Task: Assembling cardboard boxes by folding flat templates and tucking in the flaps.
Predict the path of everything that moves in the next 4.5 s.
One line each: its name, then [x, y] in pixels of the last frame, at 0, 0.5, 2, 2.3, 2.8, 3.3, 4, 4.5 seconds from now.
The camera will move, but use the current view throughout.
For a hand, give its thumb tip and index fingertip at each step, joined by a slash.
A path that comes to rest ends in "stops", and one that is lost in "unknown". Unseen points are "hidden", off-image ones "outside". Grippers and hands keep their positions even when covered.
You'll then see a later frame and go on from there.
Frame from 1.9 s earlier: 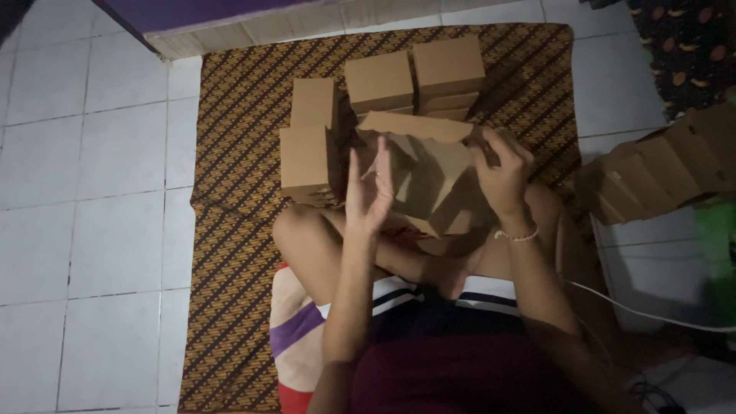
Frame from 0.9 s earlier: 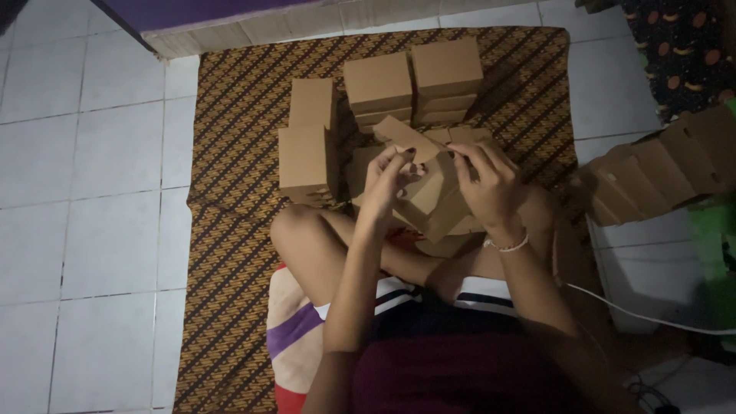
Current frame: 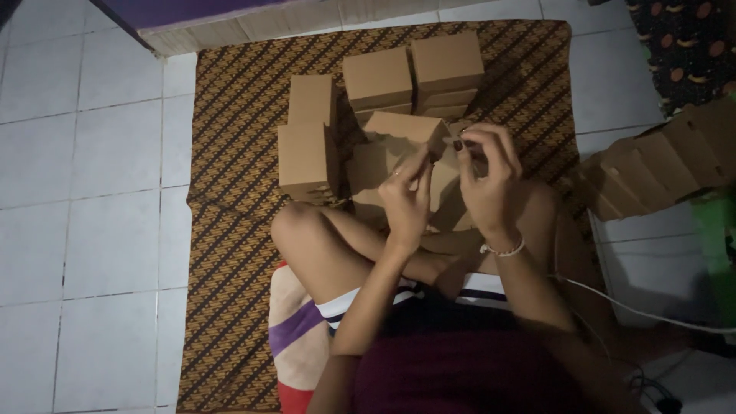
brown cardboard box: [421, 159] [416, 159] [409, 156] [428, 153] [442, 132] [427, 143] [399, 161] [389, 159]
left hand: [426, 160]/[427, 141] [435, 162]/[432, 148] [421, 162]/[411, 143] [426, 159]/[423, 146] [341, 172]/[324, 155] [359, 178]/[373, 158] [368, 170]/[382, 160] [358, 171]/[377, 166]
right hand: [460, 140]/[460, 138] [455, 141]/[457, 142] [433, 163]/[428, 160] [435, 166]/[446, 120] [493, 126]/[530, 89] [461, 153]/[491, 116] [443, 194]/[428, 182] [423, 205]/[405, 192]

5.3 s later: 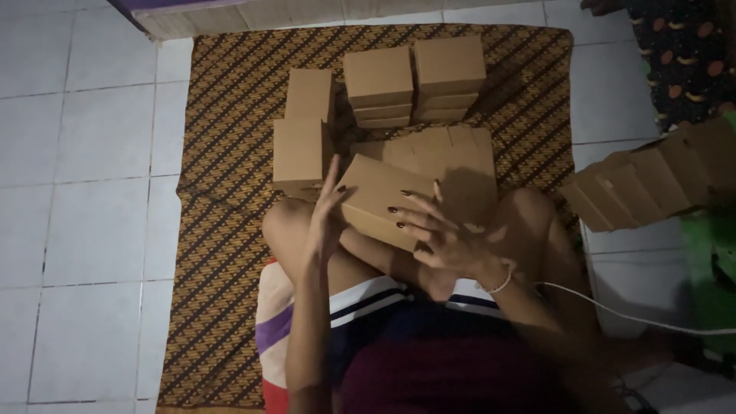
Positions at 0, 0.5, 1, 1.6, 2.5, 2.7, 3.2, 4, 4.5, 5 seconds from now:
brown cardboard box: [389, 201] [377, 172] [368, 128] [301, 74] [300, 96] [300, 96] [300, 86] stops
brown cardboard box template: [435, 168] [435, 168] [435, 168] [435, 168] [435, 168] [435, 168] [435, 168] [435, 168] [435, 170] [466, 144]
left hand: [343, 190]/[333, 169] [352, 190]/[325, 158] [322, 215]/[291, 195] [298, 217]/[274, 208] [301, 214]/[281, 203] [300, 213]/[281, 204] [298, 211]/[276, 202] [294, 215]/[273, 207] [293, 217]/[275, 207] [340, 214]/[326, 189]
right hand: [411, 241]/[399, 227] [414, 221]/[420, 176] [398, 129]/[425, 121] [322, 64]/[336, 44] [320, 87]/[327, 75] [317, 86]/[325, 76] [351, 127]/[345, 103] [460, 180]/[491, 165] [476, 160]/[479, 165] [489, 166]/[500, 146]

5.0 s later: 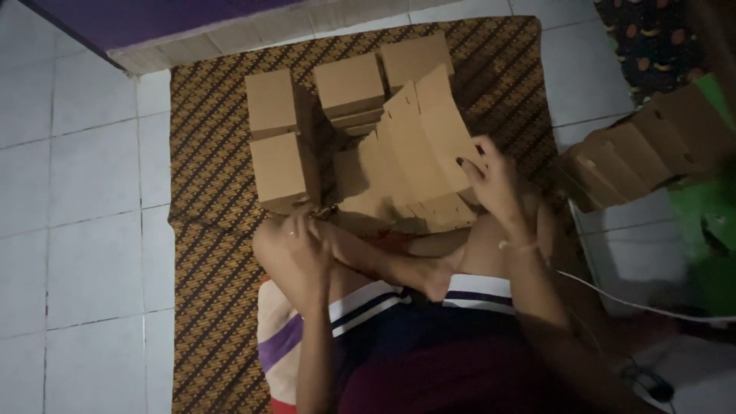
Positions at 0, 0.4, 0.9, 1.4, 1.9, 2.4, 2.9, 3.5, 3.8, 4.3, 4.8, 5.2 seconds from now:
brown cardboard box template: [416, 149] [410, 188] [388, 223] [405, 222] [408, 175] [435, 181] [429, 168] [424, 168] [426, 167] [424, 169] stops
left hand: [320, 226]/[303, 203] [398, 178]/[356, 139] [369, 196]/[370, 165] [377, 222]/[403, 215] [352, 187]/[338, 150] [364, 171]/[367, 170] [397, 183]/[399, 168] [423, 183]/[415, 170] [422, 182]/[413, 169] [415, 185]/[407, 170] [411, 184]/[399, 168] [413, 190]/[401, 170]
right hand: [462, 163]/[470, 143] [425, 217]/[419, 197] [435, 209]/[419, 171] [434, 158]/[425, 142] [454, 147]/[449, 141] [447, 151]/[443, 151] [467, 141]/[460, 140] [449, 160]/[448, 163] [442, 163]/[441, 163] [440, 169]/[440, 173] [431, 172]/[433, 177] [429, 172]/[429, 177]

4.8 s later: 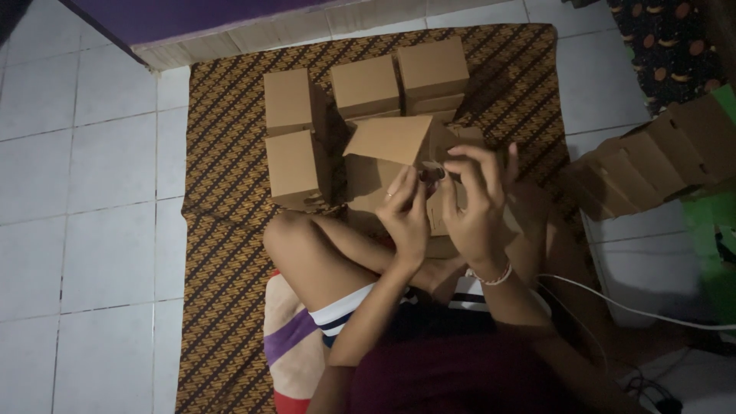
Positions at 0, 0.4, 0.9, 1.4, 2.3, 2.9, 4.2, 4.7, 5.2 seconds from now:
brown cardboard box template: [435, 159] [434, 158] [433, 160] [433, 162] [413, 154] [416, 175] [405, 168] [400, 168] [399, 163]
left hand: [422, 180]/[411, 163] [424, 186]/[413, 165] [420, 180]/[408, 161] [423, 183]/[410, 164] [384, 178]/[399, 163] [357, 163]/[364, 155] [434, 177]/[438, 174] [435, 163]/[437, 159] [434, 162]/[434, 162]
right hand: [444, 168]/[446, 173] [441, 167]/[441, 172] [436, 171]/[436, 173] [427, 178]/[427, 179] [434, 189]/[458, 141] [472, 202]/[475, 145] [423, 140]/[438, 133] [442, 151]/[454, 150] [441, 149]/[455, 152]

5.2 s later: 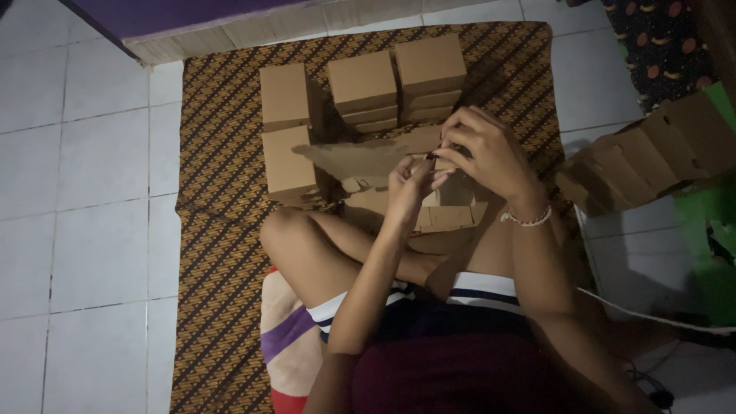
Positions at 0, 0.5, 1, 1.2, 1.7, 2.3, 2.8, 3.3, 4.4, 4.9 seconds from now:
brown cardboard box template: [397, 161] [400, 161] [402, 161] [402, 159] [403, 158] [404, 176] [408, 167] [426, 164] [434, 160] [425, 167]
left hand: [431, 160]/[431, 161] [429, 162]/[427, 164] [421, 161]/[419, 160] [421, 165]/[421, 166] [436, 173]/[425, 166] [454, 188]/[447, 181] [443, 179]/[437, 166] [374, 150]/[394, 163] [433, 177]/[440, 170] [428, 164]/[441, 160]
right hand: [438, 148]/[452, 150] [438, 153]/[451, 153] [439, 155]/[449, 156] [442, 156]/[447, 156] [448, 179]/[451, 170] [430, 183]/[434, 162] [440, 158]/[439, 156] [450, 147]/[451, 150] [439, 135]/[439, 138] [435, 142]/[438, 145]

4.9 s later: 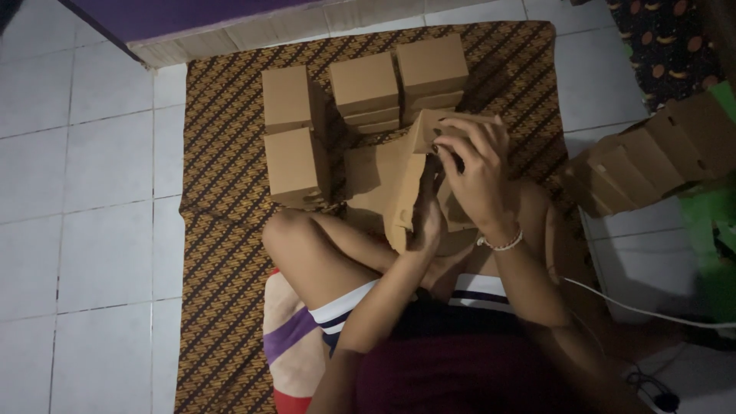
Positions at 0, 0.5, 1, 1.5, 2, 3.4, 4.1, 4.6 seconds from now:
brown cardboard box template: [425, 167] [425, 168] [421, 168] [416, 168] [416, 166] [391, 140] [406, 126] [389, 120]
left hand: [429, 164]/[441, 159] [428, 178]/[442, 167] [427, 188]/[429, 171] [420, 187]/[431, 166] [418, 169]/[427, 157] [335, 160]/[346, 158] [421, 164]/[412, 150] [394, 150]/[402, 153]
right hand: [435, 142]/[438, 145] [437, 142]/[439, 144] [430, 150]/[434, 152] [429, 152]/[434, 155] [426, 159]/[429, 163] [460, 120]/[463, 90] [458, 137]/[474, 116] [447, 138]/[434, 135]

